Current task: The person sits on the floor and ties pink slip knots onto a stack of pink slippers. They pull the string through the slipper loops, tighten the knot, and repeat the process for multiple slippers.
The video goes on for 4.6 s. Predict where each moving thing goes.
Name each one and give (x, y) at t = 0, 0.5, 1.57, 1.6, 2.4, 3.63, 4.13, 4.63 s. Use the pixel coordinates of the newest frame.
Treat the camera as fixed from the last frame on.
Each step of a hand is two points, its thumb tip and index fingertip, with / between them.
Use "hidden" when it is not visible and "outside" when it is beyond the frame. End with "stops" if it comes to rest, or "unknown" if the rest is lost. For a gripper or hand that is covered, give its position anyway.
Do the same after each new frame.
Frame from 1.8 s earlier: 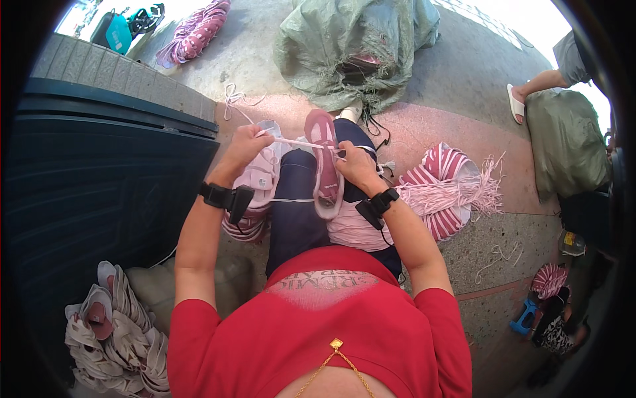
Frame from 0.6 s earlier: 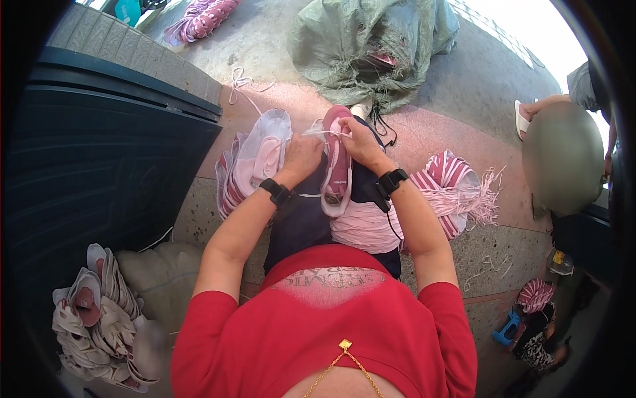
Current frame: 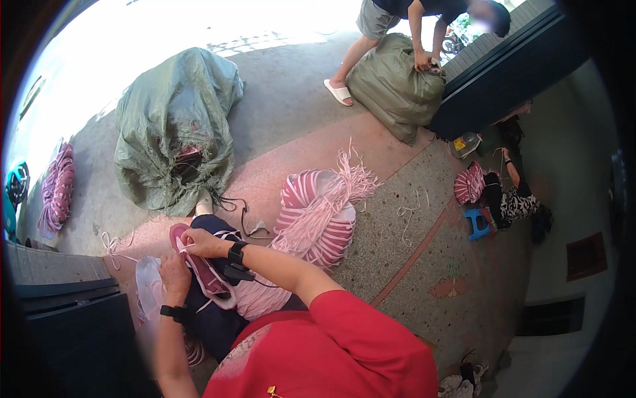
pink shoelace: (185, 254) (183, 256) (183, 260) (182, 260) (195, 262) (219, 246) (205, 253) (198, 256)
left hand: (183, 257)/(182, 261) (194, 267)/(182, 260) (190, 267)/(189, 259) (191, 266)/(188, 258) (208, 270)/(212, 268) (190, 254)/(186, 246) (186, 246)/(187, 243) (184, 238)/(171, 237)
right hand: (185, 251)/(185, 245) (184, 247)/(185, 242) (194, 266)/(194, 262) (194, 265)/(195, 262) (206, 248)/(206, 261) (322, 171)/(304, 157) unknown

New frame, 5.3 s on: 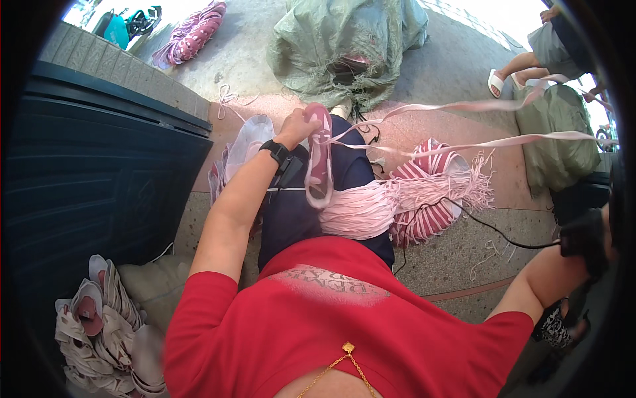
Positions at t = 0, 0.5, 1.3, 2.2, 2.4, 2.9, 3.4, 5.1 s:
pink shoelace: (401, 121) (563, 96) (321, 143) (320, 139) (318, 138) (320, 138) (321, 140) (408, 147)
left hand: (320, 124)/(304, 114) (342, 137)/(343, 123) (152, 129)/(151, 135) (305, 145)/(306, 149) (304, 142)/(302, 145) (312, 142)/(306, 142) (311, 155)/(304, 145) (342, 139)/(339, 130)

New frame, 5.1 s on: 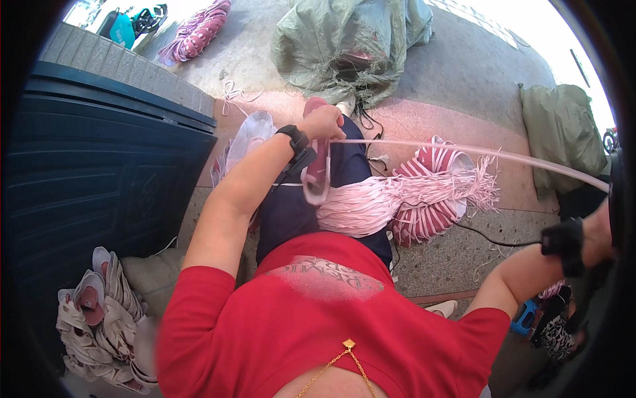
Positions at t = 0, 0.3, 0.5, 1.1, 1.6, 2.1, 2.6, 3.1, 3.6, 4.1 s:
pink shoelace: (407, 143) (374, 141) (336, 141) (329, 135) (330, 136) (331, 137) (321, 135) (314, 136) (314, 137) (320, 137)
left hand: (341, 135)/(338, 125) (322, 118)/(321, 112) (307, 132)/(308, 124) (304, 137)/(301, 138) (308, 127)/(307, 122) (185, 49)/(180, 65) (238, 118)/(239, 117) (153, 105)/(158, 102) (226, 132)/(223, 138) (306, 144)/(305, 146)

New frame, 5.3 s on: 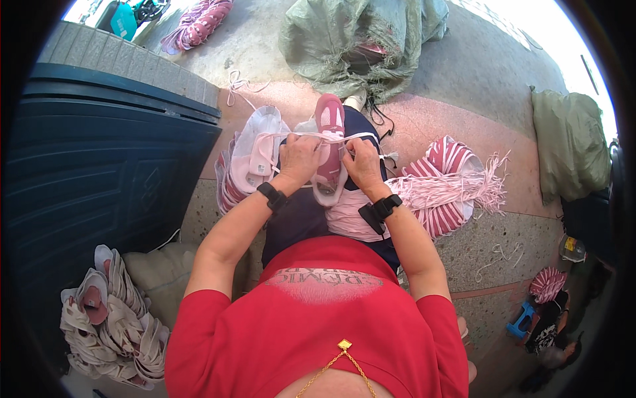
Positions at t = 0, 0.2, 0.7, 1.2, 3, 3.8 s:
pink shoelace: (331, 137) (346, 139) (343, 128) (391, 148) (343, 148) (330, 141)
left hand: (320, 150)/(320, 143) (342, 128)/(343, 109) (350, 120)/(348, 114) (321, 125)/(324, 118) (150, 65)/(152, 74) (311, 150)/(313, 157)
right hand: (348, 153)/(349, 149) (343, 155)/(343, 151) (347, 143)/(346, 138) (613, 183)/(611, 183) (607, 158)/(605, 150) (351, 153)/(352, 148)

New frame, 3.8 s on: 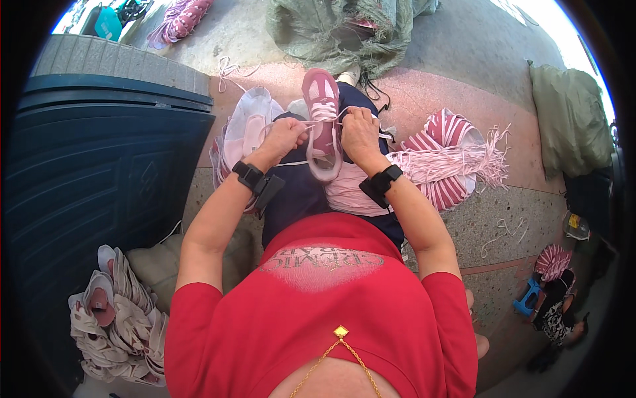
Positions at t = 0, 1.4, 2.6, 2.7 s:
left hand: (305, 126)/(308, 133) (318, 129)/(317, 122) (325, 99)/(319, 97) (314, 101)/(309, 100)

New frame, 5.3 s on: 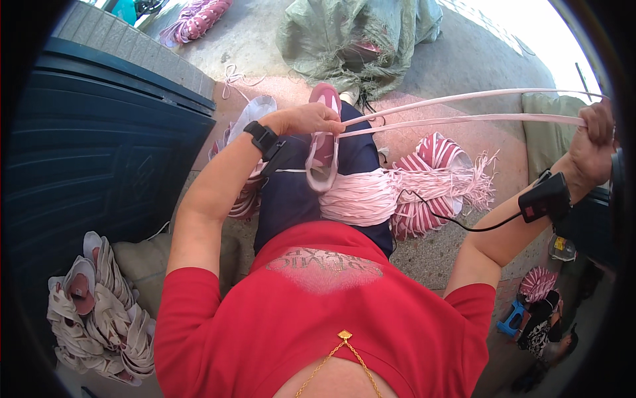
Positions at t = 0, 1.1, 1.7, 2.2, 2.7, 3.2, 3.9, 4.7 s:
pink shoelace: (383, 121) (324, 127) (330, 132) (332, 133) (334, 134) (339, 135) (334, 131) (326, 139)
left hand: (342, 126)/(338, 135) (302, 131)/(304, 136) (320, 137)/(316, 138) (321, 141)/(316, 144) (325, 143)/(322, 141) (333, 145)/(335, 134) (327, 145)/(327, 131) (323, 185)/(332, 180)

